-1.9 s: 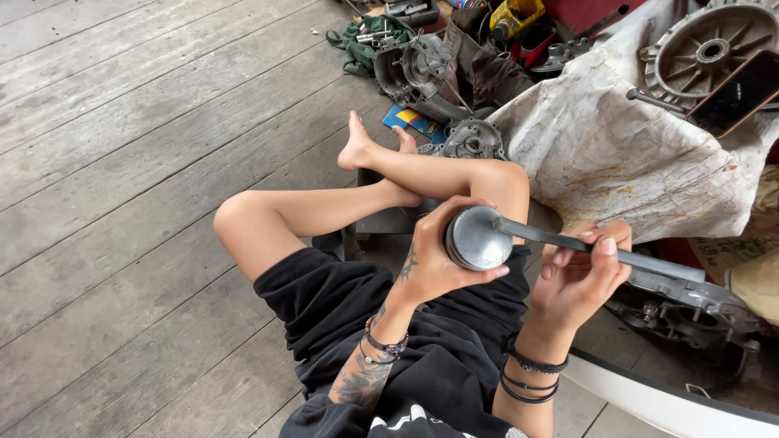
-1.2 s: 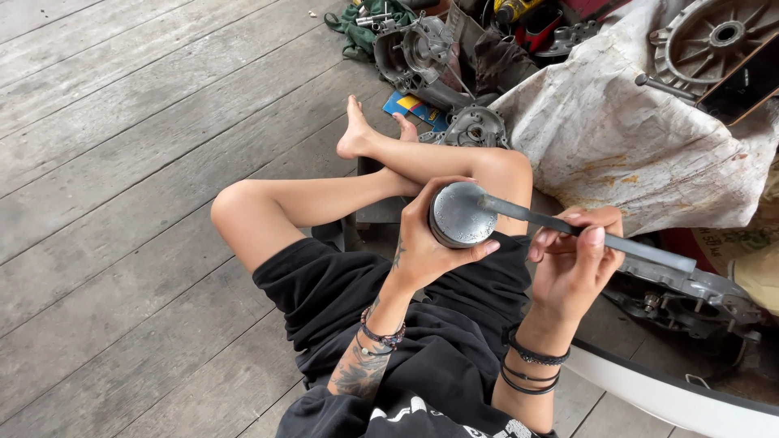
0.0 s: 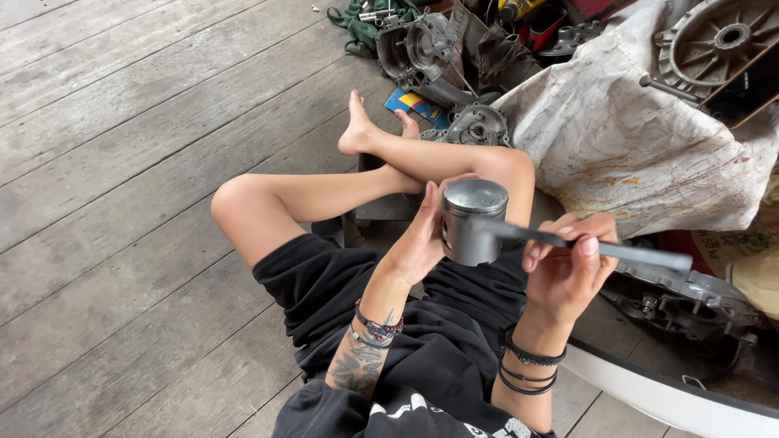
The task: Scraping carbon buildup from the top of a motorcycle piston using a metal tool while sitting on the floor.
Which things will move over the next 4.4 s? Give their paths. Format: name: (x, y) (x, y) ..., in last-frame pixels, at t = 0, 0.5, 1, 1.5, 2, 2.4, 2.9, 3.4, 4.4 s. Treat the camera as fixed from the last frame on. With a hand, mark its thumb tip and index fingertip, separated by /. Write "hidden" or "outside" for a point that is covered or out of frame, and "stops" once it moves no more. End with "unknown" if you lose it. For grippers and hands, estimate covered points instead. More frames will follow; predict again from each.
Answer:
silver motorcycle piston: (472, 221) (456, 236) (449, 229) (452, 224) (435, 218) (430, 224) (421, 229) (415, 225) (397, 177)
gray long-handled wire brush: (581, 245) (574, 247) (575, 242) (559, 245) (535, 251) (556, 246) (549, 256) (546, 267) (471, 244)
left hand: (435, 182)/(476, 175) (427, 183)/(491, 193) (425, 199)/(480, 182) (421, 196)/(467, 179) (400, 189)/(456, 174) (392, 191)/(454, 178) (381, 194)/(451, 184) (373, 189)/(443, 178) (373, 176)/(395, 149)
right hand: (595, 236)/(570, 237) (585, 248)/(566, 239) (583, 246)/(568, 236) (561, 243)/(545, 243) (536, 247)/(524, 245) (559, 241)/(547, 242) (549, 254)/(538, 254) (542, 264)/(530, 261) (469, 262)/(479, 256)

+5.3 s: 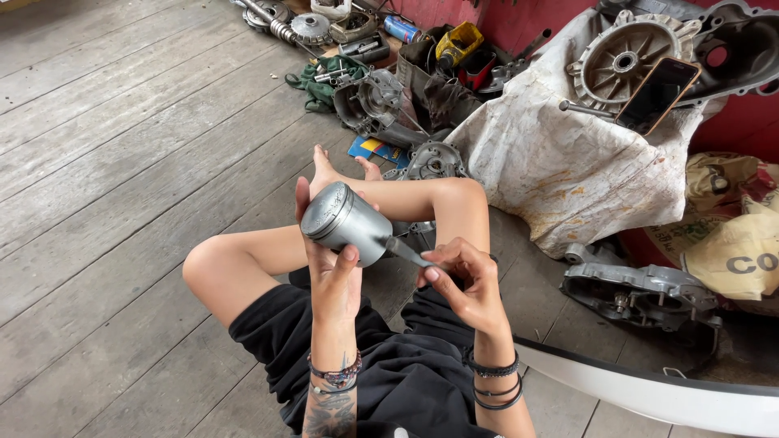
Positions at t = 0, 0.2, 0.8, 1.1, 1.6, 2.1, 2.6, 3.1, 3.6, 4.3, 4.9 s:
gray long-handled wire brush: (425, 263) (430, 259) (423, 271) (427, 257) (421, 270) (427, 273) (427, 264) (424, 269) (427, 262) (423, 260) (480, 245)
left hand: (356, 247)/(300, 185) (363, 254)/(293, 185) (387, 249)/(334, 200) (373, 254)/(343, 185) (338, 256)/(333, 185) (337, 252)/(357, 203) (335, 250)/(356, 203) (339, 247)/(352, 202) (337, 246)/(354, 199) (310, 240)/(358, 205) (319, 231)/(377, 203)
right hand: (426, 266)/(422, 255) (431, 263)/(427, 252) (420, 274)/(415, 269) (425, 265)/(420, 255) (418, 272)/(415, 266) (427, 273)/(422, 266) (423, 273)/(418, 266) (420, 273)/(416, 267) (425, 267)/(420, 257) (424, 266)/(418, 254) (485, 248)/(485, 234)

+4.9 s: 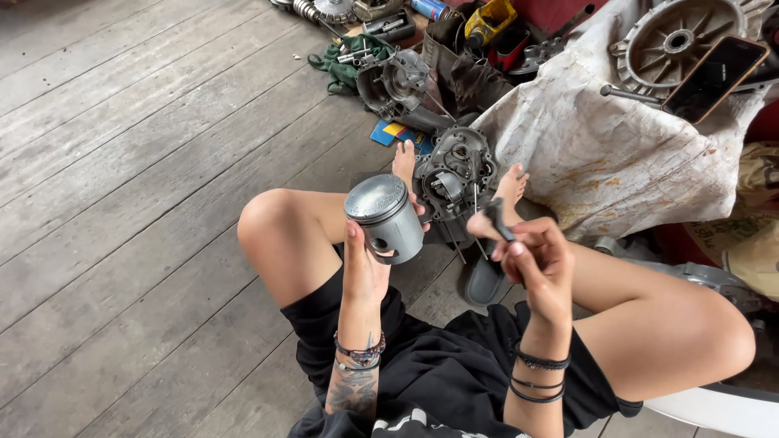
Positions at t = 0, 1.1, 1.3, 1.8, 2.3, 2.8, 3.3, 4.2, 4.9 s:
silver motorcycle piston: (383, 219) (395, 215) (407, 213) (407, 207) (422, 203) (448, 215) (449, 222) (456, 223) (467, 187)
gray long-handled wire brush: (509, 238) (512, 245) (465, 255) (458, 240) (448, 228) (488, 238) (494, 250) (510, 244) (498, 231)
left hand: (344, 222)/(403, 193) (355, 211)/(413, 189) (373, 207)/(419, 183) (403, 208)/(399, 171) (401, 196)/(434, 187) (453, 220)/(452, 178) (445, 223)/(446, 176) (443, 222)/(457, 173) (436, 180)/(483, 133)
right hand: (514, 242)/(515, 227) (524, 241)/(518, 234) (476, 257)/(470, 239) (466, 241)/(455, 233) (458, 230)/(450, 225) (490, 234)/(491, 249) (498, 244)/(495, 259) (514, 246)/(509, 261) (501, 229)/(503, 246)

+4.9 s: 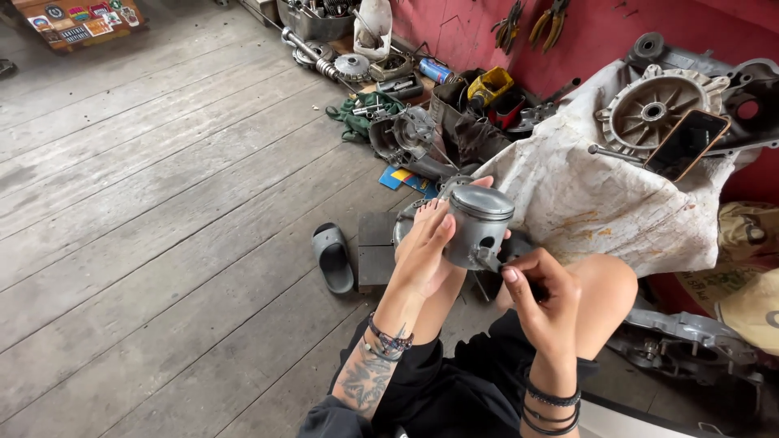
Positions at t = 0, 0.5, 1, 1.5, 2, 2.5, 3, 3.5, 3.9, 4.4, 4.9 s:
silver motorcycle piston: (477, 227) (458, 229) (452, 242) (455, 235) (525, 249) (492, 254) (485, 243) (472, 231) (488, 243) (481, 249) (487, 264)
gray long-handled wire brush: (504, 269) (501, 269) (493, 284) (519, 254) (578, 269) (593, 255) (561, 267) (588, 280) (561, 327) (627, 351) (588, 345)
left hand: (451, 219)/(491, 183) (434, 224)/(467, 187) (423, 239)/(435, 178) (422, 224)/(477, 203) (492, 236)/(539, 205) (466, 261)/(480, 204) (450, 248)/(499, 217) (446, 242)/(498, 215) (472, 263)/(499, 221) (454, 276)/(501, 224) (459, 290)/(483, 219)
right hand: (507, 266)/(509, 282) (510, 270)/(504, 278) (501, 280)/(500, 283) (515, 250)/(510, 248) (561, 266)/(569, 263) (550, 260)/(564, 266) (522, 277)/(534, 259) (589, 277)/(597, 273) (572, 315)/(577, 320) (633, 372)/(608, 329) (590, 348)/(587, 342)

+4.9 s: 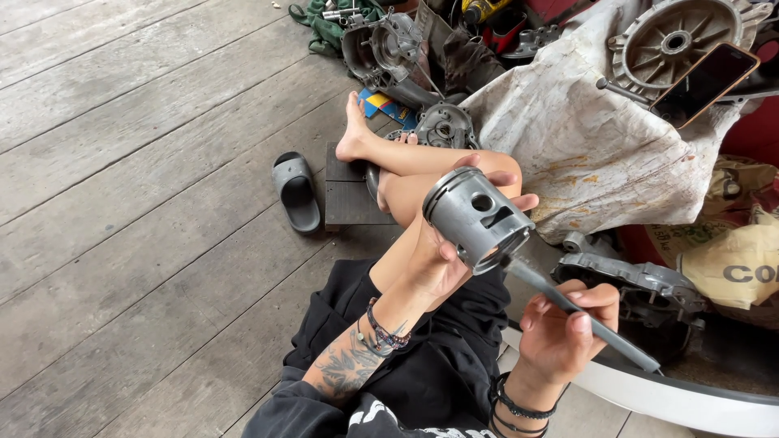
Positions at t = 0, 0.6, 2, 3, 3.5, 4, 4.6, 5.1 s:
gray long-handled wire brush: (575, 310) (572, 310) (570, 296) (566, 307) (570, 303) (560, 306) (546, 313) (559, 301)
right hand: (578, 315)/(573, 306) (577, 307)/(574, 306) (577, 296)/(572, 294) (566, 306)/(563, 305) (573, 304)/(569, 303) (565, 305)/(561, 304) (552, 313)/(547, 311) (562, 309)/(561, 300)

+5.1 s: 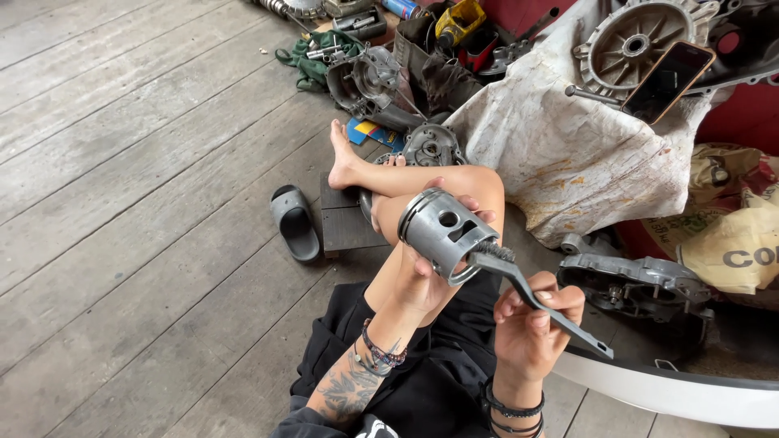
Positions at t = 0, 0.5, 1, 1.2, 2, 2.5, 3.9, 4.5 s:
gray long-handled wire brush: (538, 305) (540, 324) (544, 337) (536, 328) (538, 330) (553, 329) (579, 306) (556, 290)
left hand: (423, 270)/(441, 183) (430, 273)/(443, 185) (433, 279)/(446, 188) (432, 278)/(445, 187) (439, 280)/(449, 189) (437, 280)/(447, 189) (433, 265)/(462, 179) (423, 249)/(466, 197)
right hand: (541, 313)/(541, 305) (537, 326)/(546, 320) (546, 340)/(551, 332) (537, 329)/(543, 320) (537, 324)/(540, 318) (553, 328)/(558, 318) (582, 306)/(572, 300) (565, 287)/(546, 288)

